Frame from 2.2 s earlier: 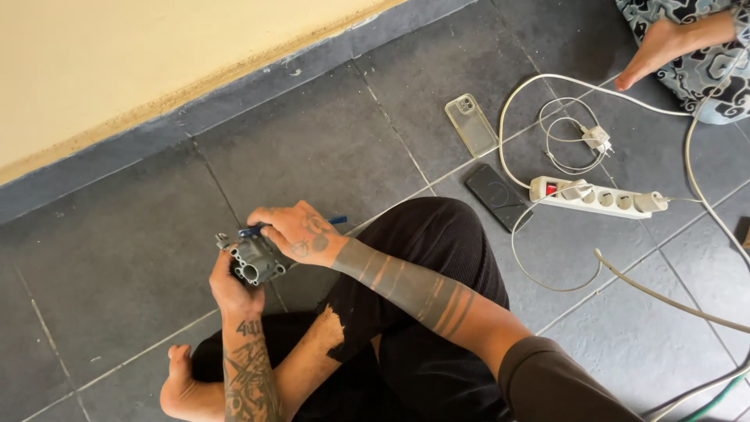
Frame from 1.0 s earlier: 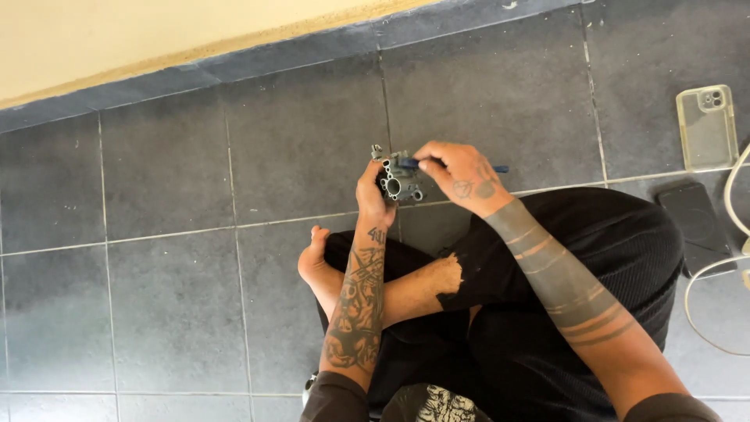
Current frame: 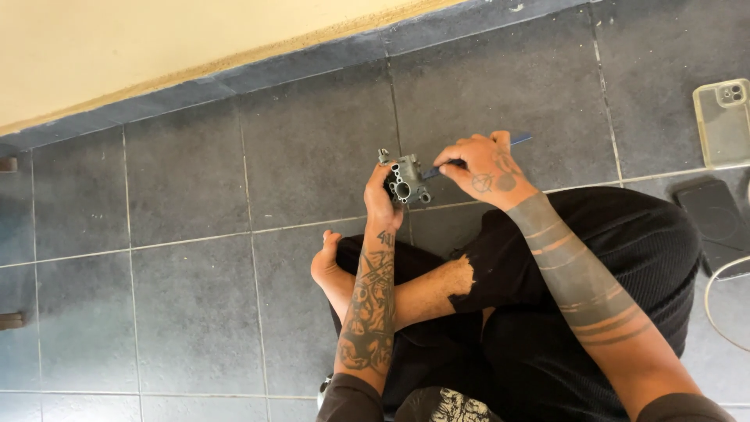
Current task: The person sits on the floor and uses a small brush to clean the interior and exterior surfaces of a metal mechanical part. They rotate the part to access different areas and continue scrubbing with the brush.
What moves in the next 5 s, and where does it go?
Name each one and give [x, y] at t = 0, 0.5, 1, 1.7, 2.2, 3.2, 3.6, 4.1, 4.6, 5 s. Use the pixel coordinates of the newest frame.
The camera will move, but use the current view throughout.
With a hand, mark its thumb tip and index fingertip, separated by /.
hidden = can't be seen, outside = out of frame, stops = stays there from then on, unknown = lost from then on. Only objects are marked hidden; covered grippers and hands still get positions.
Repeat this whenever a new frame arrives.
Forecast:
small blue brush: [471, 157] [456, 167] [454, 169] [460, 158] [461, 160] [461, 162] [458, 166] [455, 168] [462, 163] [474, 150]
right hand: [440, 166]/[441, 173] [434, 169]/[432, 173] [430, 175]/[428, 177] [435, 170]/[432, 171] [434, 172]/[431, 172] [434, 176]/[433, 175] [431, 178]/[430, 177] [431, 180]/[432, 179] [437, 180]/[442, 186] [446, 169]/[454, 176]

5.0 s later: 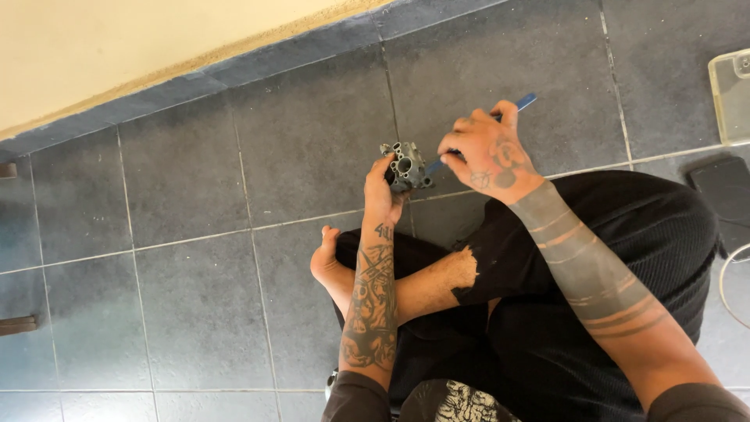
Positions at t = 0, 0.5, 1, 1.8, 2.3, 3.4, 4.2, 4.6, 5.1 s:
gray metal carburetor body: [405, 166] [405, 167] [406, 171] [398, 182] [405, 176] [406, 180] [415, 176] stops
small blue brush: [473, 138] [476, 138] [458, 155] [461, 144] [480, 134] [487, 135] [460, 162] [470, 151] [466, 159]
right hand: [445, 159]/[453, 167] [448, 158]/[454, 164] [432, 167]/[437, 165] [434, 148]/[436, 157] [452, 137]/[452, 152] [444, 137]/[447, 137] [436, 165]/[440, 161] stops

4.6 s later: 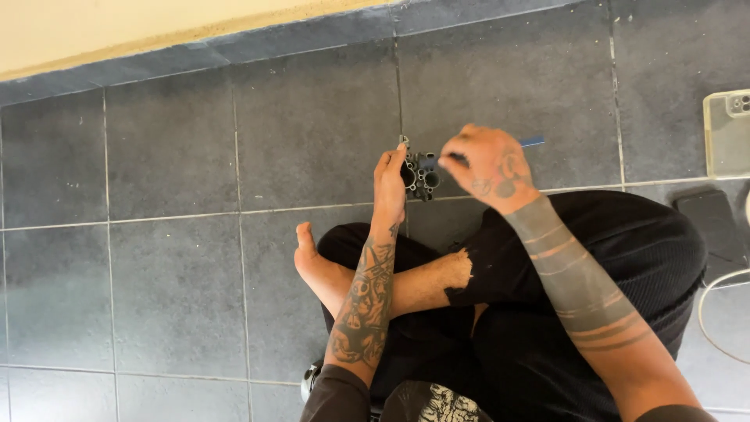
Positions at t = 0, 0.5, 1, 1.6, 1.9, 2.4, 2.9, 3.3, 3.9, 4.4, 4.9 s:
gray metal carburetor body: [418, 175] [416, 169] [420, 169] [417, 168] [430, 182] [436, 200] [432, 199] [443, 198] [448, 190] [457, 194] [430, 195]
small blue brush: [476, 154] [471, 162] [490, 138] [472, 156] [481, 164] [492, 179] [518, 220] [529, 193] [537, 168] [533, 173] [500, 184]
left hand: [401, 146]/[411, 157] [397, 142]/[395, 146] [402, 141]/[407, 158] [397, 133]/[410, 131] [423, 147]/[431, 143] [434, 164]/[432, 161] [413, 181]/[424, 171] [430, 177]/[440, 176] [431, 173]/[443, 168] [442, 175]/[456, 172] [410, 177]/[429, 172]
right hand: [442, 158]/[449, 156] [441, 162]/[446, 161] [458, 146]/[461, 147] [447, 155]/[449, 154] [456, 163]/[458, 164] [458, 188]/[469, 189] [492, 214]/[493, 217] [508, 185]/[505, 190] [501, 169]/[500, 175] [504, 159]/[504, 168] [479, 173]/[476, 178]

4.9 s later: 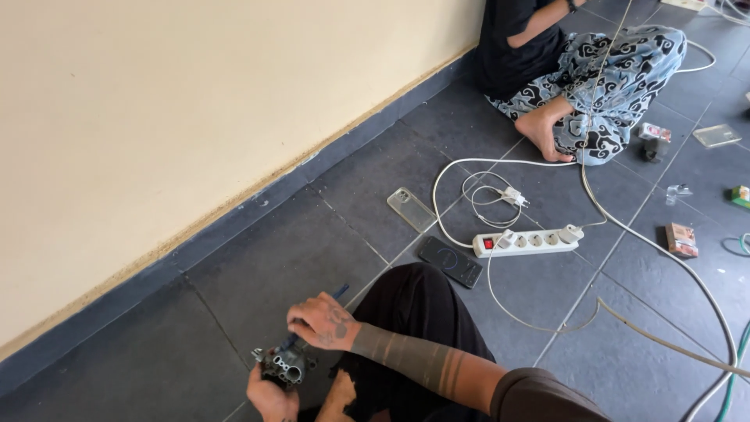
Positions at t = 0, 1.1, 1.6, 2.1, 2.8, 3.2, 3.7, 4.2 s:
gray metal carburetor body: [285, 365] hidden [248, 396] [255, 373] [258, 374] [247, 381] stops
small blue brush: [311, 320] [219, 366] [240, 337] [242, 319] [246, 318] [242, 333] [254, 310] [254, 306]
right hand: [290, 323]/[293, 328] [184, 389]/[200, 384] [220, 374]/[217, 365] [210, 354]/[236, 327] [218, 343]/[245, 323] [216, 366]/[246, 346] [235, 335]/[256, 321] [235, 327]/[257, 318]

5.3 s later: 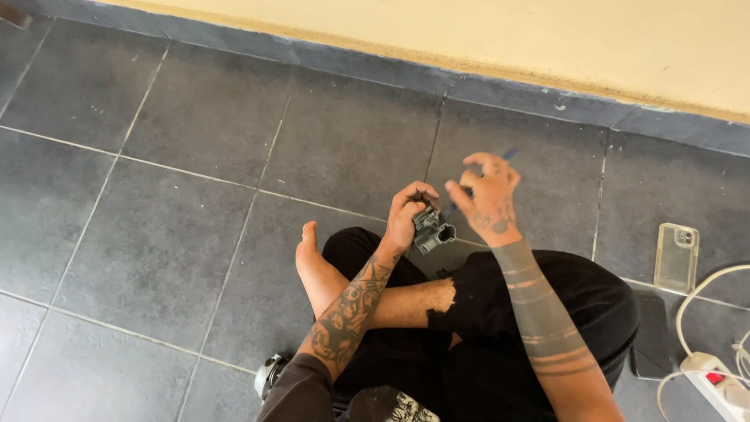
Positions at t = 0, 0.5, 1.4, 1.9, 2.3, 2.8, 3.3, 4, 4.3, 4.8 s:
gray metal carburetor body: [432, 231] [428, 234] [422, 240] [432, 230] [431, 229] [428, 229] [429, 232] [435, 242] [435, 247] [433, 254]
left hand: [423, 203]/[437, 193] [423, 202]/[433, 208] [416, 201]/[423, 214] [422, 189]/[432, 202] [423, 190]/[426, 205] [414, 190]/[415, 207] [425, 192]/[425, 210] [435, 204]/[438, 219] [434, 205]/[437, 217] [442, 211]/[450, 228]
right hand: [448, 184]/[467, 195] [438, 188]/[463, 203] [433, 189]/[454, 201] [456, 172]/[470, 197] [443, 178]/[461, 202] [446, 184]/[466, 198] [466, 168]/[480, 193] [456, 182]/[478, 200] [449, 189]/[473, 205] [450, 178]/[473, 198]

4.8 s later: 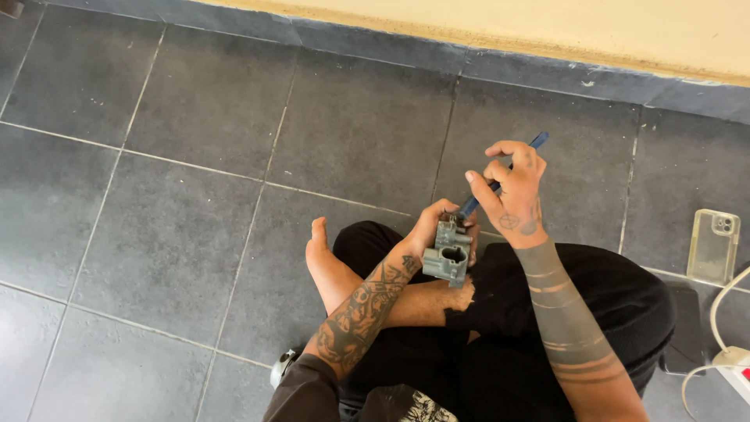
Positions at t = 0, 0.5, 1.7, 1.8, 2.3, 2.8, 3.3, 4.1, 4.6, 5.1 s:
gray metal carburetor body: [449, 251] [448, 255] [461, 241] [464, 238] [453, 215] [456, 205] [460, 206] [460, 208] [445, 202] [440, 203]
small blue brush: [499, 179] [492, 185] [509, 179] [525, 173] [504, 172] [493, 180] [488, 178] [490, 179] [476, 187] [478, 182]
left hand: [459, 204]/[468, 223] [460, 206]/[473, 227] [463, 202]/[476, 216] [460, 192]/[479, 216] [440, 171]/[465, 190] [460, 186]/[458, 181] [479, 199]/[462, 172] [476, 203]/[461, 174] [457, 204]/[442, 177] [453, 197]/[443, 174]
right hand: [469, 172]/[494, 193] [460, 181]/[488, 199] [473, 171]/[496, 194] [501, 159]/[517, 189] [503, 168]/[501, 172] [483, 168]/[486, 172] [481, 167]/[483, 170] [481, 161]/[487, 165] [481, 174]/[471, 167] [485, 179]/[472, 187]

